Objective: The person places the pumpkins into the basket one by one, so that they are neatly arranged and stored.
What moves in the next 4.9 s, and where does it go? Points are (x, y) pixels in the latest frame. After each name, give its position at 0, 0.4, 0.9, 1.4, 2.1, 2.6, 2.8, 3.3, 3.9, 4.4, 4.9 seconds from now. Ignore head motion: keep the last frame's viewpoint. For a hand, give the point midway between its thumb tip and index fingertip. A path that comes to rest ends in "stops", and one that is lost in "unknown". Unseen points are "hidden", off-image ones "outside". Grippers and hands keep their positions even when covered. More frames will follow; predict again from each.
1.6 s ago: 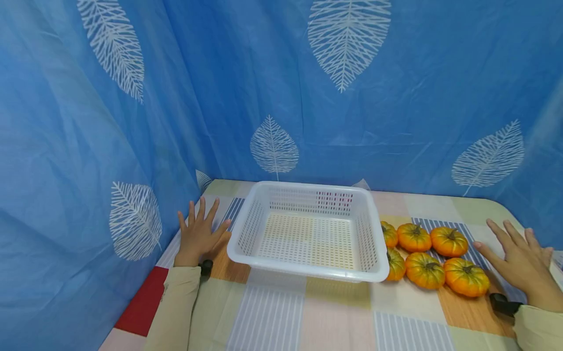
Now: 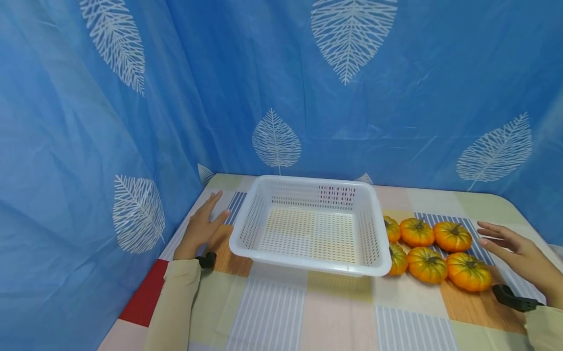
small orange pumpkin: (469, 272) (469, 272) (469, 272) (469, 272) (469, 271) (476, 268) (476, 264) (473, 255) (459, 239) (444, 234) (423, 227)
left hand: (225, 202) (228, 200) (234, 201) (244, 205) (251, 208) stops
right hand: (484, 231) (481, 241) (480, 249) (468, 262) (465, 266) (477, 263) (478, 261) (476, 253) (459, 236) (444, 231) (425, 225)

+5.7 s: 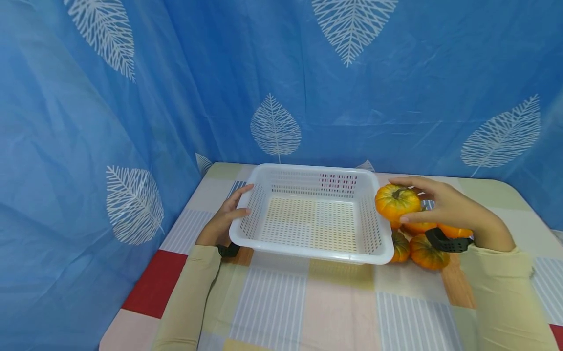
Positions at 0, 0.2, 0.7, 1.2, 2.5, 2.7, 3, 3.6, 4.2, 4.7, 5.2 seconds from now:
small orange pumpkin: (398, 205) (389, 200) (366, 197) (345, 196) (308, 192) (304, 193) (300, 195) (291, 197) (286, 201) (282, 201) (279, 199)
right hand: (400, 201) (391, 198) (367, 196) (346, 194) (309, 191) (305, 192) (301, 194) (292, 196) (287, 200) (283, 200) (281, 197)

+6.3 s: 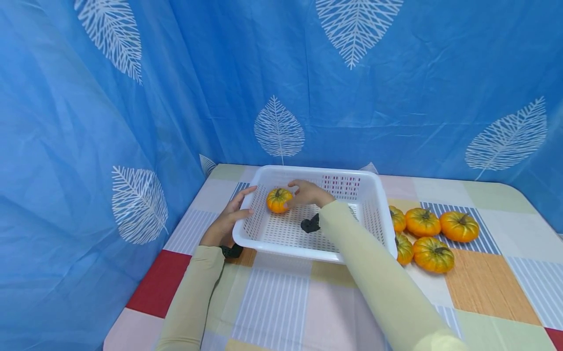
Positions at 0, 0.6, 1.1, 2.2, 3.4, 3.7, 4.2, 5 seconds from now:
right hand: (288, 196) (288, 188) (290, 185) (312, 188) (358, 193) (371, 196) (387, 204) (416, 216)

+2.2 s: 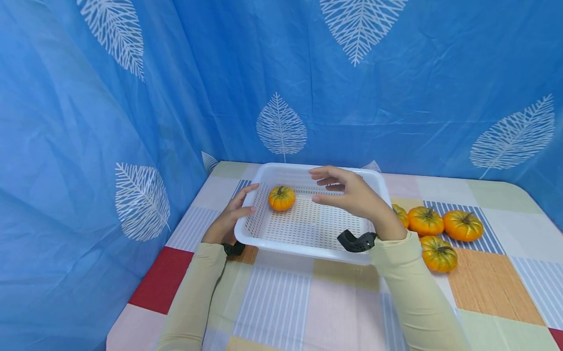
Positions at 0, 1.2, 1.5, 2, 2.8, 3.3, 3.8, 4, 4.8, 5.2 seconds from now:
right hand: (314, 186) (361, 192) (375, 195) (390, 203) (420, 215) (428, 221) (436, 227) (437, 229) (445, 240) (446, 245)

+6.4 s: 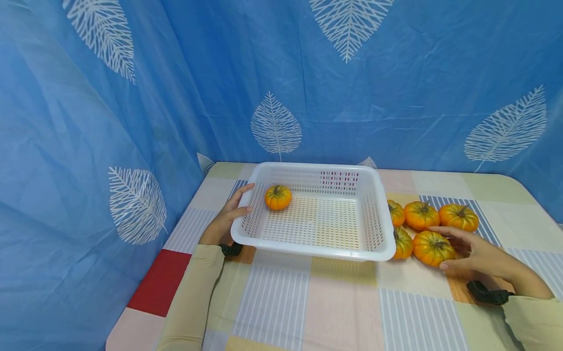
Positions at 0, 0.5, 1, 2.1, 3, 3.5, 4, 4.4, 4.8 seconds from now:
small orange pumpkin: (434, 249) (434, 249) (439, 246) (435, 227) (416, 216) (404, 208) (392, 203) (382, 199) (373, 194)
right hand: (438, 245) (438, 246) (443, 241) (441, 223) (423, 213) (412, 206) (396, 200) (386, 196) (376, 192)

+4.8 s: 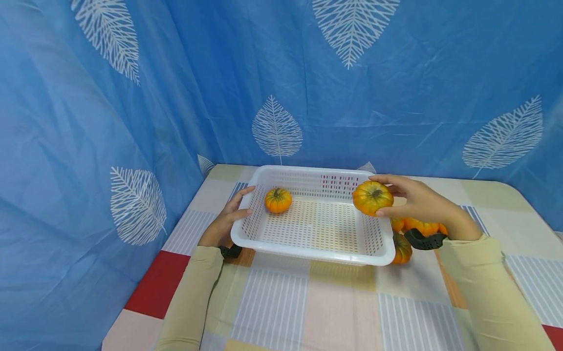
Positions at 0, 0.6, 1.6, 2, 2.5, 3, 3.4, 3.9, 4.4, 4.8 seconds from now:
small orange pumpkin: (373, 198) (353, 196) (334, 192) (327, 190) (321, 191) (315, 192) (312, 197) (308, 202) stops
right hand: (376, 196) (357, 194) (336, 189) (329, 188) (323, 189) (316, 190) (313, 195) (310, 199) stops

